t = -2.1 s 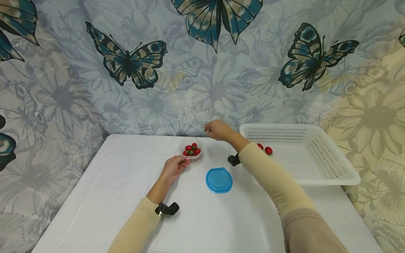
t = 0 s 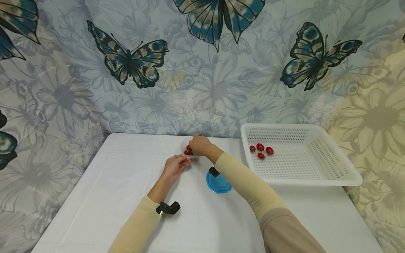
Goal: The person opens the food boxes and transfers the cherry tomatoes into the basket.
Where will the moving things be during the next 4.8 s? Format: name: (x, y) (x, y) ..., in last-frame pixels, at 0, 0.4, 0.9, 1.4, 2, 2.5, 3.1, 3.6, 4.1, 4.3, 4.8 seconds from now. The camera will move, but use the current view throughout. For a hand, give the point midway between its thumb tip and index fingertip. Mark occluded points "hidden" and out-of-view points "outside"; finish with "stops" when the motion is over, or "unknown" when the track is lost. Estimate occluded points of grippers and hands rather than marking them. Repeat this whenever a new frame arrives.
red cherry tomato: hidden hidden hidden hidden (197, 138) (202, 134) (211, 127) (219, 122) (229, 119) (233, 118) (247, 120)
right hand: (199, 150) (201, 150) (203, 150) (204, 150) (204, 144) (208, 140) (215, 132) (221, 126) (231, 123) (236, 121) (249, 124)

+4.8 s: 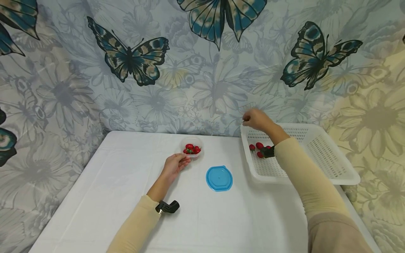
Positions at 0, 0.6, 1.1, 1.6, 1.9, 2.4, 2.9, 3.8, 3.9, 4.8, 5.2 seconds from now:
red cherry tomato: (247, 119) (261, 126) (267, 132) (267, 136) (267, 136) (268, 137) (267, 139) (266, 144) stops
right hand: (249, 122) (262, 130) (268, 136) (269, 140) (269, 141) (270, 142) (271, 142) (273, 142) (273, 142) (264, 134) (255, 130)

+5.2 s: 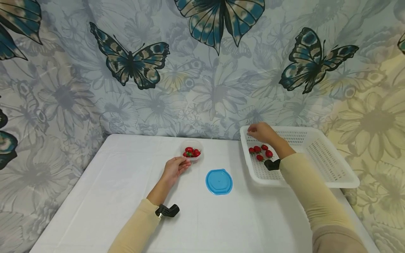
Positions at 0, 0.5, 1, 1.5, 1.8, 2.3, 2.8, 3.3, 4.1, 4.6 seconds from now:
right hand: (254, 133) (243, 128) (231, 130) (217, 134) (208, 139) (198, 143) (193, 146) (194, 150) stops

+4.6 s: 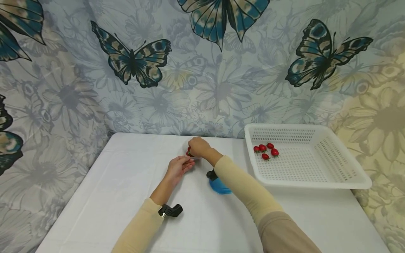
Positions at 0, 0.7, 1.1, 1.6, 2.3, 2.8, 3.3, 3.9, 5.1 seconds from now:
red cherry tomato: (188, 153) (188, 152) (187, 152) (187, 149) (189, 148) (190, 149) (190, 149) (192, 145) (222, 129)
right hand: (196, 150) (193, 156) (193, 156) (193, 154) (193, 152) (195, 154) (193, 155) (194, 149) (225, 133)

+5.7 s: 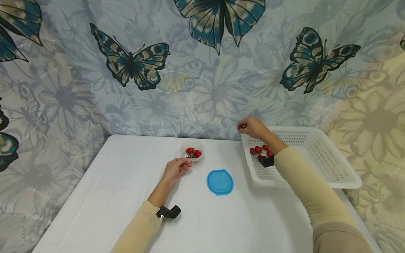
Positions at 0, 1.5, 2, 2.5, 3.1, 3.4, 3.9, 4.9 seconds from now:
red cherry tomato: (241, 127) (271, 139) (273, 144) (276, 150) (280, 152) stops
right hand: (244, 129) (274, 143) (278, 148) (280, 149) (274, 140) (263, 134) (243, 134) (212, 140)

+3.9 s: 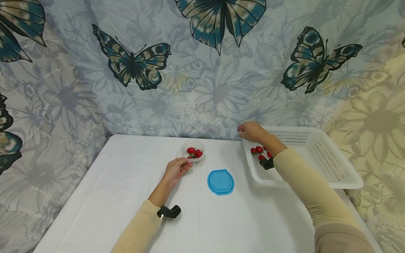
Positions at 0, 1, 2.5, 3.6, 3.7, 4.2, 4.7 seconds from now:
red cherry tomato: (199, 153) (199, 153) hidden (197, 148) (197, 148) (197, 145) (201, 139)
right hand: (244, 134) (213, 140) (201, 152) (202, 153) (201, 152) (201, 149) (205, 144)

